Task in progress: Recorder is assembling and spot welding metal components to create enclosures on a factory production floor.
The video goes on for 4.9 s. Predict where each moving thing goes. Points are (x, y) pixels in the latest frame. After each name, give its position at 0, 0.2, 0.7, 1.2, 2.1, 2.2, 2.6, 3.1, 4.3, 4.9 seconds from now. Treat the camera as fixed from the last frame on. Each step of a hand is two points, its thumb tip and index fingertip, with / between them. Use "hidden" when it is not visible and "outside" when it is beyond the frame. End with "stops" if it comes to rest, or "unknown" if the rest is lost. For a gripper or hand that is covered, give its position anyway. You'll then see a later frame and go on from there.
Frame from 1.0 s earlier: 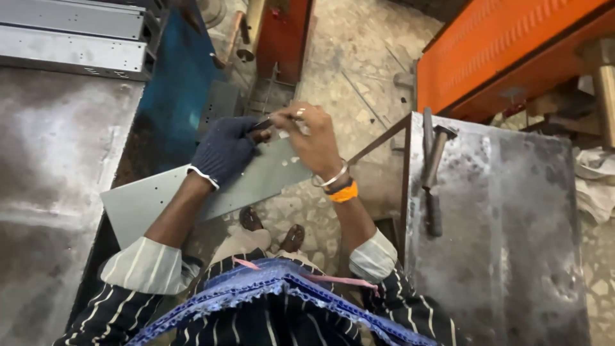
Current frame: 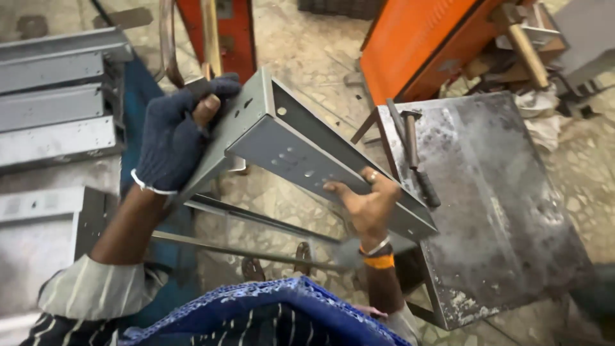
grey sheet-metal enclosure frame: (298, 183) (350, 193) (464, 210) (567, 198) (565, 163) (565, 159) (581, 160) (608, 163) (490, 138) (490, 138)
small flat dark metal strip: (199, 89) (264, 97) (358, 119) (420, 131) (458, 140) (464, 138) (439, 141) (423, 132) (165, 177) (107, 219)
left hand: (220, 97)/(233, 86) (274, 109)/(286, 95) (367, 131)/(374, 129) (423, 139)/(420, 152) (463, 144)/(449, 160) (468, 142)/(455, 160) (444, 147)/(428, 160) (428, 138)/(416, 152) (170, 176)/(177, 188) (116, 223)/(105, 228)
right hand: (324, 183)/(348, 180) (361, 190)/(392, 193) (456, 190)/(494, 200) (539, 146)/(576, 174) (532, 138)/(563, 138) (535, 130)/(566, 131) (555, 125)/(586, 126) (540, 118)/(571, 102) (256, 154)/(274, 160) (240, 160)/(253, 169)

